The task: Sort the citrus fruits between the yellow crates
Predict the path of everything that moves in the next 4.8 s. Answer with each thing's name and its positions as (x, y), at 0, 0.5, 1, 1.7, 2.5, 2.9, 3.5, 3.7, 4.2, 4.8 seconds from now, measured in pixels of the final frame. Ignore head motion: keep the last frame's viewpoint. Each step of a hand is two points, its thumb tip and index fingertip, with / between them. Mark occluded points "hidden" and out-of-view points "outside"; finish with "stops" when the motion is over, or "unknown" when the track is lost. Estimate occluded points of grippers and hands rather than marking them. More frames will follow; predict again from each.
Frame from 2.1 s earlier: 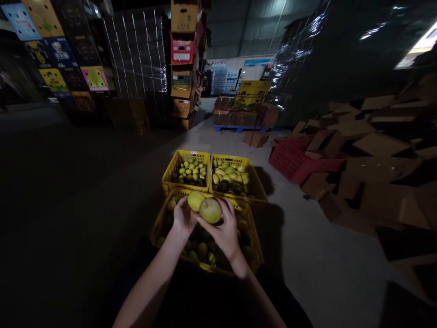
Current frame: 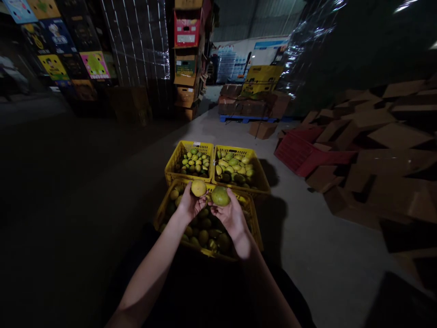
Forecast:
yellow citrus fruit: (198, 188) (199, 183) (199, 180) (198, 179) (191, 189) (198, 199) (197, 185) (195, 190) (196, 191) (199, 193)
large green citrus fruit: (220, 196) (228, 190) (225, 188) (225, 185) (225, 201) (224, 203) (223, 191) (228, 197) (222, 194) (226, 198)
left hand: (191, 181)/(205, 188) (210, 192)/(194, 176) (200, 184)/(195, 177) (192, 181)/(201, 175) (187, 183)/(191, 176) (200, 182)/(201, 190) (188, 177)/(200, 176) (190, 179)/(197, 177) (192, 185)/(195, 176) (195, 187)/(198, 177)
right hand: (229, 188)/(213, 194) (217, 193)/(234, 189) (224, 192)/(224, 182) (233, 190)/(234, 185) (231, 188)/(228, 188) (226, 189)/(226, 190) (230, 188)/(227, 185) (238, 187)/(232, 187) (230, 190)/(230, 186) (235, 191)/(230, 187)

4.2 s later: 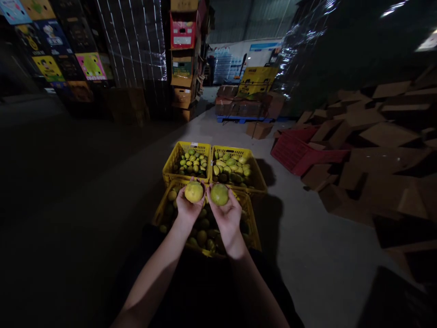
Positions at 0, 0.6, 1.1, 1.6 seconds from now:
yellow citrus fruit: (194, 191) (197, 194) (181, 193) (166, 191)
large green citrus fruit: (219, 194) (223, 198) (203, 221) hidden
left hand: (189, 186)/(192, 177) (192, 187)/(195, 178) (176, 189)/(179, 179) (162, 187)/(164, 177)
right hand: (226, 190)/(227, 186) (232, 191)/(227, 187) (210, 204)/(209, 208) unknown

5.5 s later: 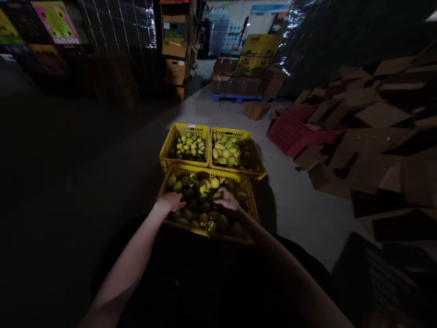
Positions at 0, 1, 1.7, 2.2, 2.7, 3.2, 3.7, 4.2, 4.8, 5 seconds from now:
small yellow citrus fruit: hidden hidden hidden hidden (212, 174) (212, 171) (200, 166) (200, 163) (205, 170) (197, 169)
oblong green citrus fruit: hidden hidden hidden (265, 212) (249, 192) (235, 175) (231, 172) (220, 176) (225, 175) (227, 178)
left hand: (186, 203)/(181, 200) (216, 214)/(212, 210) (232, 207)/(236, 204) unknown
right hand: (213, 200)/(216, 192) (219, 276)/(197, 250) (232, 281)/(222, 269) (259, 212)/(249, 200) unknown

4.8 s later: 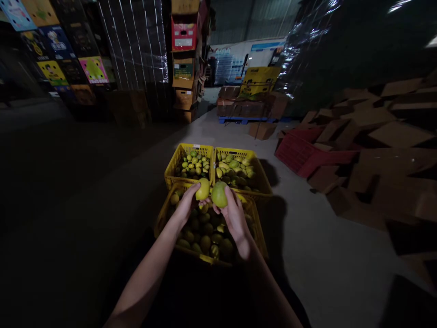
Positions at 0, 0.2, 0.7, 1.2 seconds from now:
left hand: (200, 183)/(206, 190) (189, 182)/(202, 190) (189, 181)/(200, 184) (190, 184)/(201, 183)

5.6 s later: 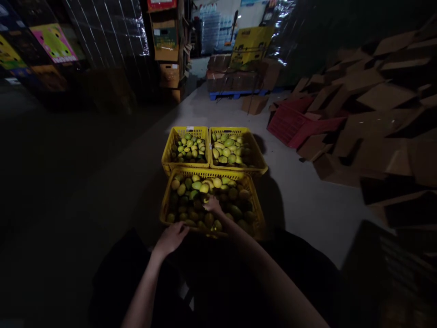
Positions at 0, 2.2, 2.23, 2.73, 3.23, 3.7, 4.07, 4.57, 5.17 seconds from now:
round light green citrus fruit: hidden (207, 172) (209, 168) (203, 178) (205, 185) (203, 185) (203, 186) (194, 179) (198, 184)
golden yellow citrus fruit: hidden (249, 182) (249, 183) (244, 198) (232, 185) (227, 189) (227, 185) (216, 187) (217, 186)
left hand: (188, 227)/(188, 226) (208, 169)/(204, 168) (209, 169)/(205, 167) (202, 169)/(209, 171) (204, 174)/(207, 174) (202, 176)/(205, 175) (203, 176)/(206, 175) (192, 169)/(196, 167) (196, 170)/(202, 175)
right hand: (202, 199)/(204, 195) (257, 168)/(249, 172) (255, 169)/(248, 174) (246, 183)/(238, 194) (241, 177)/(231, 179) (229, 179)/(224, 181) (229, 180)/(227, 181) (210, 189)/(212, 181) (208, 195)/(217, 179)

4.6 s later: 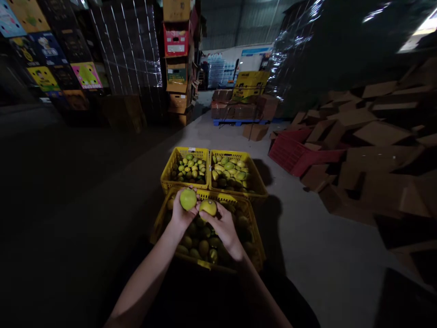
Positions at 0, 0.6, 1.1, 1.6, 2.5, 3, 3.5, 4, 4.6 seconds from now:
round light green citrus fruit: (188, 199) (190, 204) (185, 206) (188, 203) (195, 199) (201, 196) (198, 193) stops
golden yellow citrus fruit: (208, 209) (209, 208) (203, 215) (206, 210) (214, 208) (221, 200) (222, 202) (226, 201) (228, 200)
left hand: (187, 188)/(191, 187) (189, 189)/(195, 195) (183, 187)/(185, 188) (187, 190)/(190, 189) (189, 193)/(197, 190) (208, 200)/(200, 186) unknown
right hand: (202, 211)/(205, 202) (200, 217)/(210, 200) (194, 225)/(201, 205) (197, 215)/(205, 202) (216, 197)/(210, 201) (213, 203)/(224, 195) (217, 208)/(227, 197) (235, 202)/(224, 199) (236, 200)/(224, 198)

